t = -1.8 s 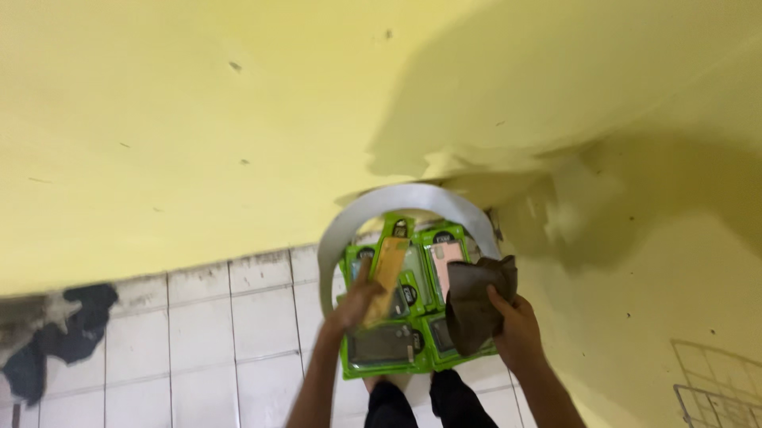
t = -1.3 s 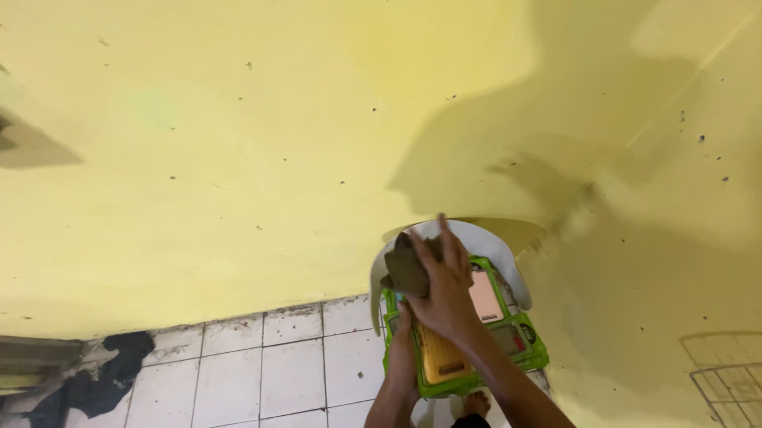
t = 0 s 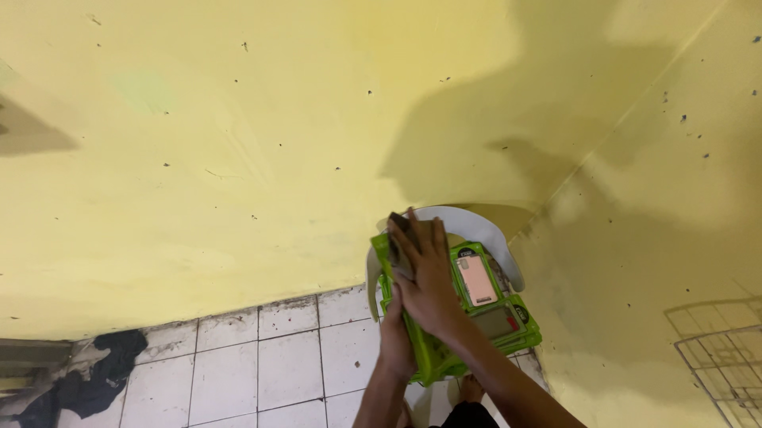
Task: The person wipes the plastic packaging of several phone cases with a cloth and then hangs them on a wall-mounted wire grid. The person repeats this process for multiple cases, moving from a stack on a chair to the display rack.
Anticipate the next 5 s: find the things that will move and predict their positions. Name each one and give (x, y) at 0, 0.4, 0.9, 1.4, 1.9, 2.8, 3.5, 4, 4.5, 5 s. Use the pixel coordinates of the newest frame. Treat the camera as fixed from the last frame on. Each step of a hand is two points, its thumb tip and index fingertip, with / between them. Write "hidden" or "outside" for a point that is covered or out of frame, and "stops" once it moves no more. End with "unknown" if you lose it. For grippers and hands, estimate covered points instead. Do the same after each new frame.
dark brown cloth: (402, 244) (382, 277) (403, 347) (462, 290) (447, 295) (459, 285) stops
orange phone case in green packaging: (411, 315) (377, 271) (381, 282) (407, 297) (414, 314) outside outside outside outside outside
left hand: (393, 286)/(425, 272) (351, 272)/(375, 249) (352, 265)/(380, 250) (401, 292)/(396, 290) (409, 310)/(400, 306) outside outside outside outside outside
right hand: (395, 260)/(391, 221) (378, 300)/(367, 261) (421, 354)/(397, 306) (454, 296)/(464, 279) (448, 302)/(449, 280) outside outside outside outside (92, 270)/(101, 276)

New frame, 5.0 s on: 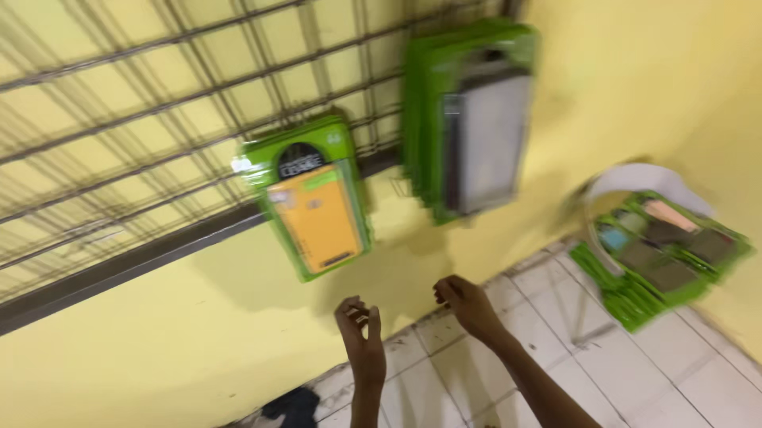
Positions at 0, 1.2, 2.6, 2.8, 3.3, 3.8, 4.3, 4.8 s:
dark brown cloth: (664, 234) (664, 234) outside outside (749, 227) outside (739, 187) outside
grey phone case in green packaging: (643, 256) (643, 256) (645, 252) (663, 242) (691, 230) (702, 242) (733, 265) (683, 230)
left hand: (375, 307)/(360, 297) (665, 260)/(654, 235) (662, 245)/(648, 231) (687, 224)/(665, 211) (721, 232)/(731, 212) (714, 214)/(672, 210) (742, 239)/(740, 222) (691, 228)/(703, 201)
right hand: (443, 281)/(438, 289) (737, 264)/(735, 254) outside outside outside outside outside outside

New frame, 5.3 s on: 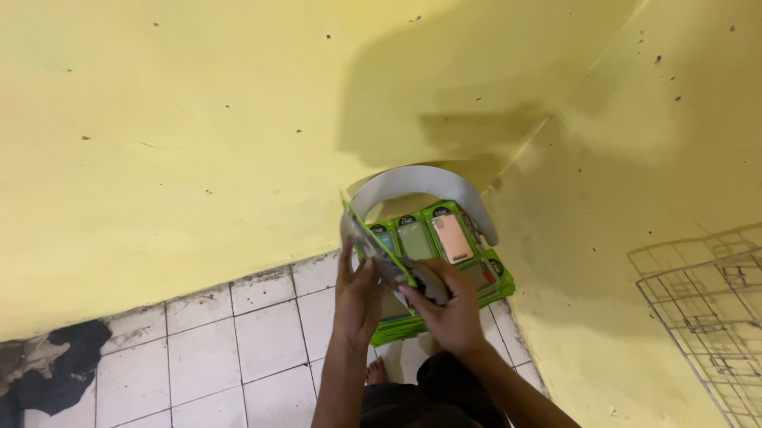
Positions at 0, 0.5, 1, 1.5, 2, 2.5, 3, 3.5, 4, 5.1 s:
dark brown cloth: (426, 283) (432, 251) (423, 258) (436, 255) stops
grey phone case in green packaging: (379, 256) (395, 272) (392, 266) (322, 340) outside outside outside outside outside outside
left hand: (365, 261)/(350, 236) (385, 278)/(366, 255) (385, 274)/(363, 255) (313, 355)/(283, 330) outside outside outside outside outside (182, 319)/(191, 323)
right hand: (405, 294)/(412, 269) (428, 256)/(434, 243) (422, 270)/(418, 242) (339, 304)/(345, 307) (174, 418)/(187, 420) outside outside outside outside (275, 349)/(278, 342)

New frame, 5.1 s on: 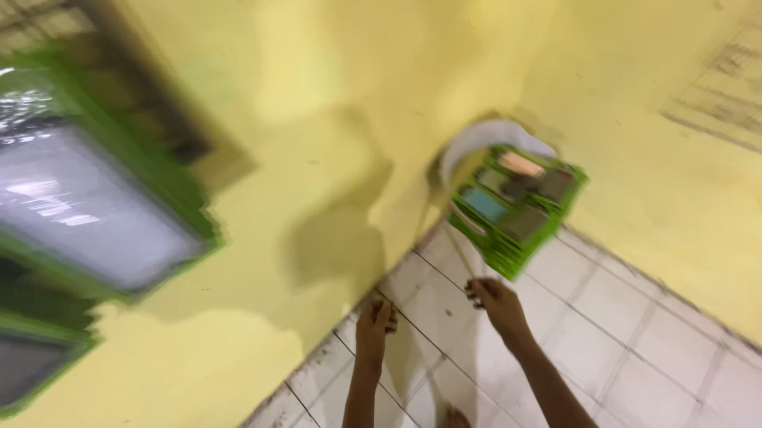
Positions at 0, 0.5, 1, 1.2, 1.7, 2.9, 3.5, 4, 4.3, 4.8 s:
dark brown cloth: (519, 187) (519, 187) (519, 187) (505, 189) (519, 176) (551, 142) (591, 195) (632, 119) (573, 142) (580, 200)
grey dual-lens phone case in green packaging: (524, 222) (524, 222) (524, 222) (524, 222) (521, 221) (573, 198) (520, 184) (528, 197) (569, 184) (529, 198)
left hand: (388, 300)/(392, 304) (519, 224)/(512, 219) (521, 205)/(501, 190) (533, 223)/(505, 194) (533, 233)/(509, 204) (555, 203)/(564, 189) (522, 202)/(497, 185) (543, 195)/(516, 187) (551, 187)/(545, 164) (512, 213)/(511, 179)
right hand: (475, 280)/(468, 280) (603, 225)/(595, 224) (544, 184)/(545, 173) (529, 190)/(519, 169) (530, 171)/(521, 161) (572, 156)/(558, 131) (602, 204)/(576, 179) (635, 101)/(611, 113) (582, 163)/(558, 136) (590, 220)/(557, 201)

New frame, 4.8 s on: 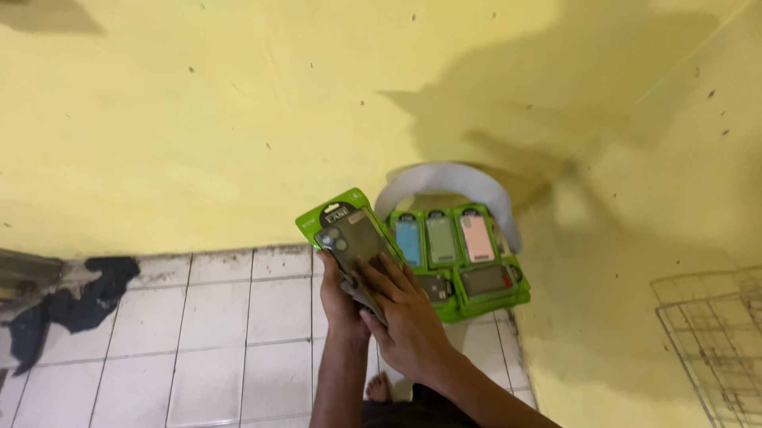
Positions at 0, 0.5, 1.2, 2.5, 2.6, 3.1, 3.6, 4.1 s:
dark brown cloth: (367, 285) (419, 267) (440, 230) (451, 242) stops
grey dual-lens phone case in green packaging: (357, 252) (391, 288) (388, 276) (284, 362) (258, 376) (85, 408) outside outside
left hand: (322, 250)/(361, 224) (365, 262)/(398, 246) (366, 241)/(376, 238) (227, 371)/(238, 350) (182, 392)/(196, 368) outside outside outside
right hand: (364, 310)/(356, 271) (412, 279)/(416, 247) (434, 234)/(439, 231) (277, 329)/(288, 337) (241, 344)/(251, 351) (21, 390)/(36, 395) outside outside

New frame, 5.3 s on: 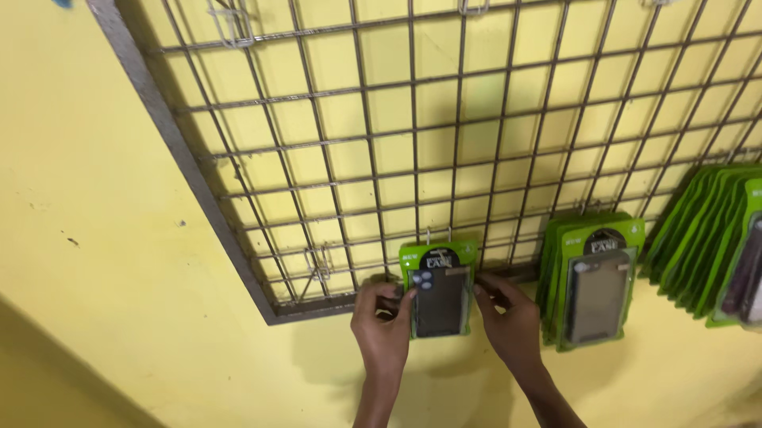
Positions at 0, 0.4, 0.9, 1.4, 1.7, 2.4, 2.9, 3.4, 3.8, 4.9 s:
grey dual-lens phone case in green packaging: (439, 292) (410, 338) hidden hidden hidden hidden hidden hidden hidden hidden
left hand: (411, 294)/(395, 293) outside outside outside outside outside outside outside outside outside
right hand: (478, 292)/(481, 280) outside outside outside outside outside outside outside outside outside

